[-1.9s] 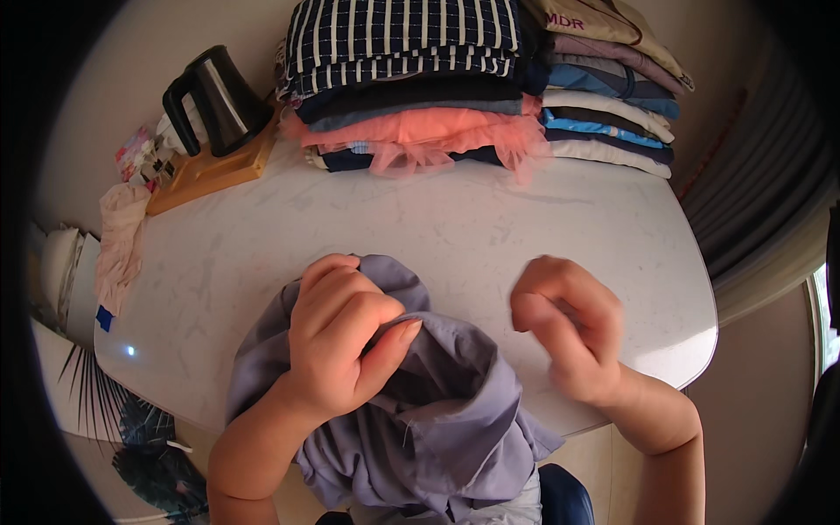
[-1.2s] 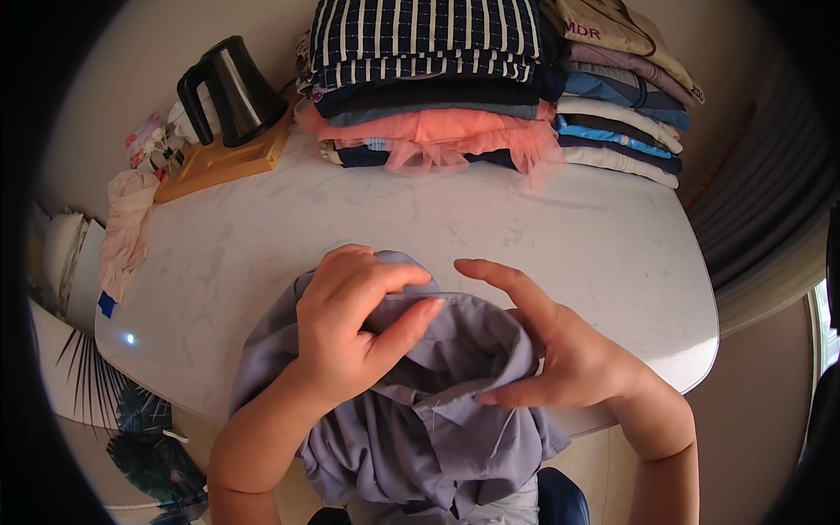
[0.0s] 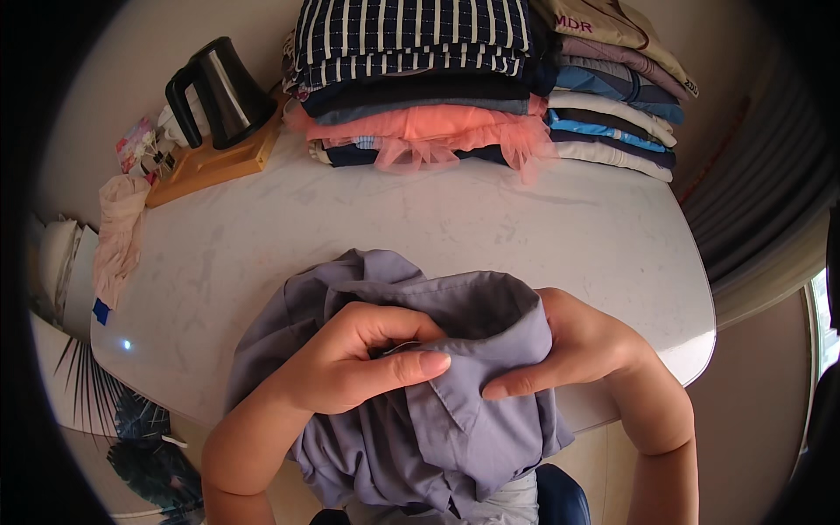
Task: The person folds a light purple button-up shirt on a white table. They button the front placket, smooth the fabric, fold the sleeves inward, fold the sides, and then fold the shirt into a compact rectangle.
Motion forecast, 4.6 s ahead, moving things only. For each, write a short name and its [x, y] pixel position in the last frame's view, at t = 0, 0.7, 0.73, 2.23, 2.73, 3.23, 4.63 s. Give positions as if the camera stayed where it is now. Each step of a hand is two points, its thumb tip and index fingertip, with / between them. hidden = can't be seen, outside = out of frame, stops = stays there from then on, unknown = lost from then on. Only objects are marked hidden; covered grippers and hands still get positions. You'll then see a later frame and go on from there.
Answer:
light purple button-up shirt: [398, 409] [402, 406] [403, 407] [430, 489] outside outside outside
left hand: [439, 363]/[442, 368] [421, 350]/[425, 346] [420, 341]/[425, 342] [50, 219]/[121, 163] unknown
right hand: [495, 396]/[462, 327] [503, 379]/[484, 342] [503, 379]/[484, 341] [623, 453]/[585, 424] [782, 374]/[789, 338] unknown

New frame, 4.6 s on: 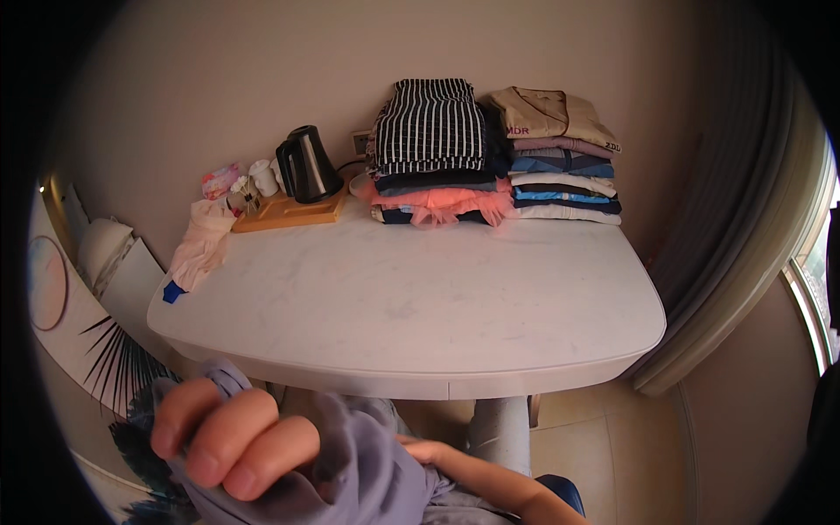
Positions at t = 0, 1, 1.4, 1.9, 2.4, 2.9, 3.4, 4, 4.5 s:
light purple button-up shirt: [348, 472] [434, 300] [460, 319] [463, 318] [441, 325] [439, 327] [434, 323] [432, 324] [436, 312]
left hand: [160, 400]/[154, 440] [329, 245]/[337, 228] [374, 249]/[383, 230] [360, 308]/[351, 278] [460, 282]/[455, 247] [459, 292]/[454, 252] [394, 245]/[392, 234] [411, 269]/[425, 233] [395, 253]/[389, 245]
right hand: [383, 447]/[367, 432] [590, 227]/[601, 217] [574, 246]/[584, 246] [597, 254]/[608, 252] [456, 276]/[452, 258] [461, 277]/[458, 259] [474, 258]/[480, 236] [472, 307]/[477, 307] [468, 292]/[452, 268]

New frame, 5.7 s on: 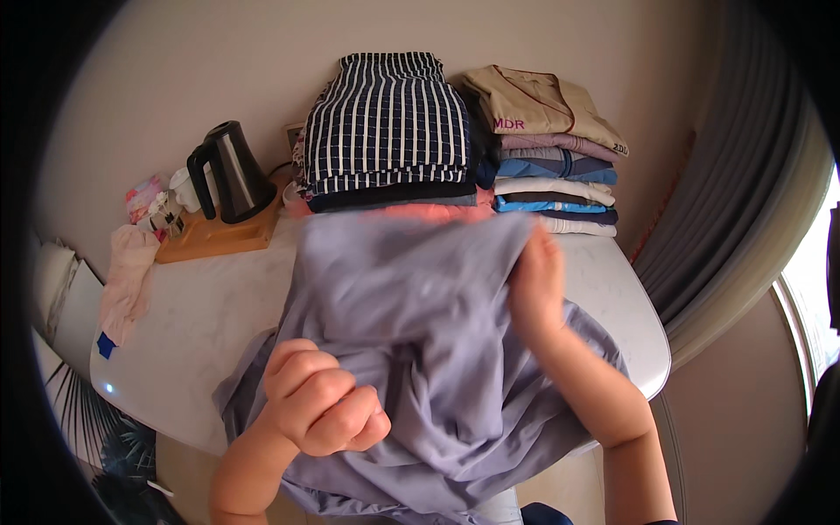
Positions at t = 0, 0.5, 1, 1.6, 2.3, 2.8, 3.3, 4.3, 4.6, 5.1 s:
light purple button-up shirt: [427, 374] [428, 371] [433, 378] [353, 340] [411, 349] [436, 342] [421, 352] [401, 358] [381, 365] [382, 356]
left hand: [378, 397]/[371, 390] [366, 310]/[344, 270] [359, 314]/[360, 290] [240, 255]/[234, 244] [354, 295]/[359, 283] [404, 338]/[406, 296] [340, 338]/[338, 298] [313, 435]/[294, 401] [257, 454]/[255, 437] [285, 471]/[289, 472]
right hand: [524, 220]/[500, 231] [553, 207]/[513, 204] [546, 215]/[531, 216] [647, 156]/[715, 126] [519, 269]/[520, 244] [554, 257]/[575, 238] [555, 253]/[575, 234] [578, 360]/[587, 322] [582, 355]/[588, 318] [438, 475]/[404, 424]

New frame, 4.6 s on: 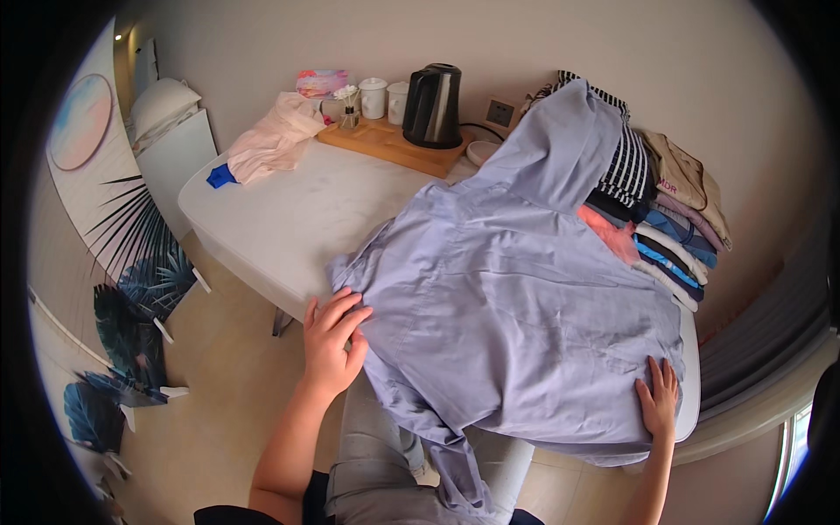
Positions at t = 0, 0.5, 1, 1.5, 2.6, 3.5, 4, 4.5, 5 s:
light purple button-up shirt: [512, 308] [508, 306] [509, 314] [549, 326] [595, 346] [560, 310] [537, 318] [554, 322] [551, 321]
left hand: [355, 331]/[366, 315] [361, 362]/[360, 366] [303, 339]/[321, 325] [321, 352]/[334, 348] [588, 301]/[595, 271] [551, 420]/[579, 387] [489, 270]/[486, 233] [480, 258]/[475, 226] [477, 258]/[475, 228]
right hand: [640, 384]/[655, 359] [520, 413]/[523, 355] [551, 361]/[572, 310] [617, 461]/[612, 450] [663, 451]/[673, 447] [630, 299]/[648, 292] [557, 339]/[572, 300] [644, 341]/[662, 331] [622, 286]/[627, 285]

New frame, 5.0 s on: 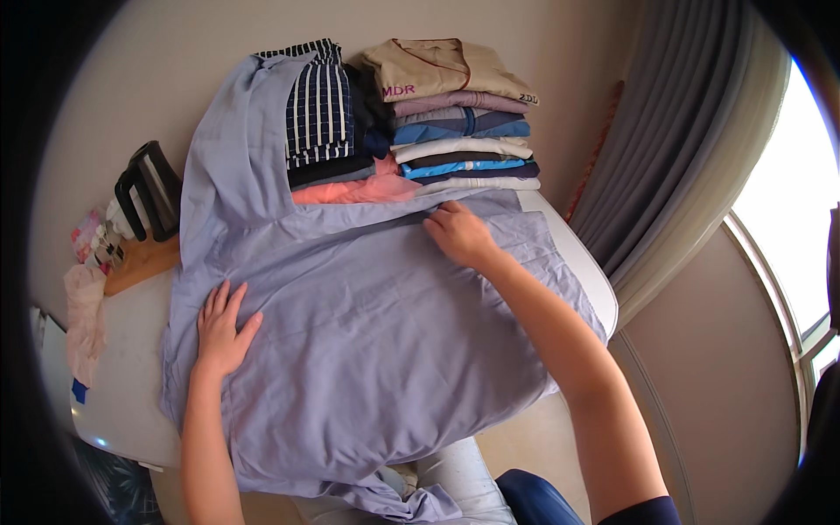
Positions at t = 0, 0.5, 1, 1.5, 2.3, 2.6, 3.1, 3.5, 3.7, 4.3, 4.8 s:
light purple button-up shirt: [367, 322] [360, 323] [363, 323] [359, 327] [353, 332] [362, 327] [363, 323] [351, 329] [342, 337] [342, 337] [384, 324]
left hand: [257, 318]/[242, 287] [252, 324]/[239, 291] [254, 320]/[237, 289] [257, 318]/[239, 287] [261, 305]/[242, 280] [248, 302]/[233, 278] [246, 280]/[233, 260] [234, 273]/[226, 271] [238, 347]/[229, 335] [224, 471]/[197, 451] [285, 504]/[260, 489]
right hand: [426, 227]/[434, 219] [475, 205]/[492, 181] [492, 177]/[499, 165] [457, 212]/[476, 166] [372, 450]/[341, 397] [443, 374]/[435, 322] [471, 292]/[473, 248] [468, 261]/[465, 226] [467, 276]/[463, 235] [507, 365]/[517, 325] [584, 329]/[595, 329]

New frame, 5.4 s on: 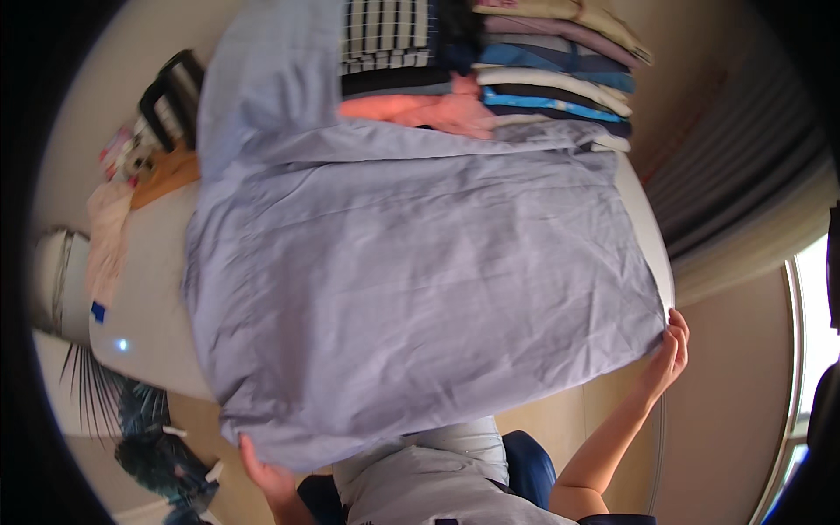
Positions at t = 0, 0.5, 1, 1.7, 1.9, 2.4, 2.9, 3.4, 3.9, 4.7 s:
light purple button-up shirt: [413, 276] [378, 268] [344, 265] [379, 265] [385, 255] [419, 256] [419, 268] [407, 229] [389, 236] [348, 233]
left hand: [246, 443]/[243, 417] [253, 421]/[262, 409] [272, 425]/[272, 399] [285, 428]/[287, 403] [281, 419]/[271, 392] [318, 432]/[304, 406] [258, 456]/[249, 438] [200, 287]/[212, 270] [220, 285]/[232, 268] [236, 317]/[245, 299]
right hand: [666, 332]/[661, 331] [334, 407]/[315, 356] [352, 423]/[337, 369] [397, 441]/[407, 415] [394, 414]/[409, 393] [585, 391]/[597, 387] [635, 365]/[632, 354] [623, 256]/[631, 255] [358, 444]/[344, 394] [625, 277]/[607, 223]

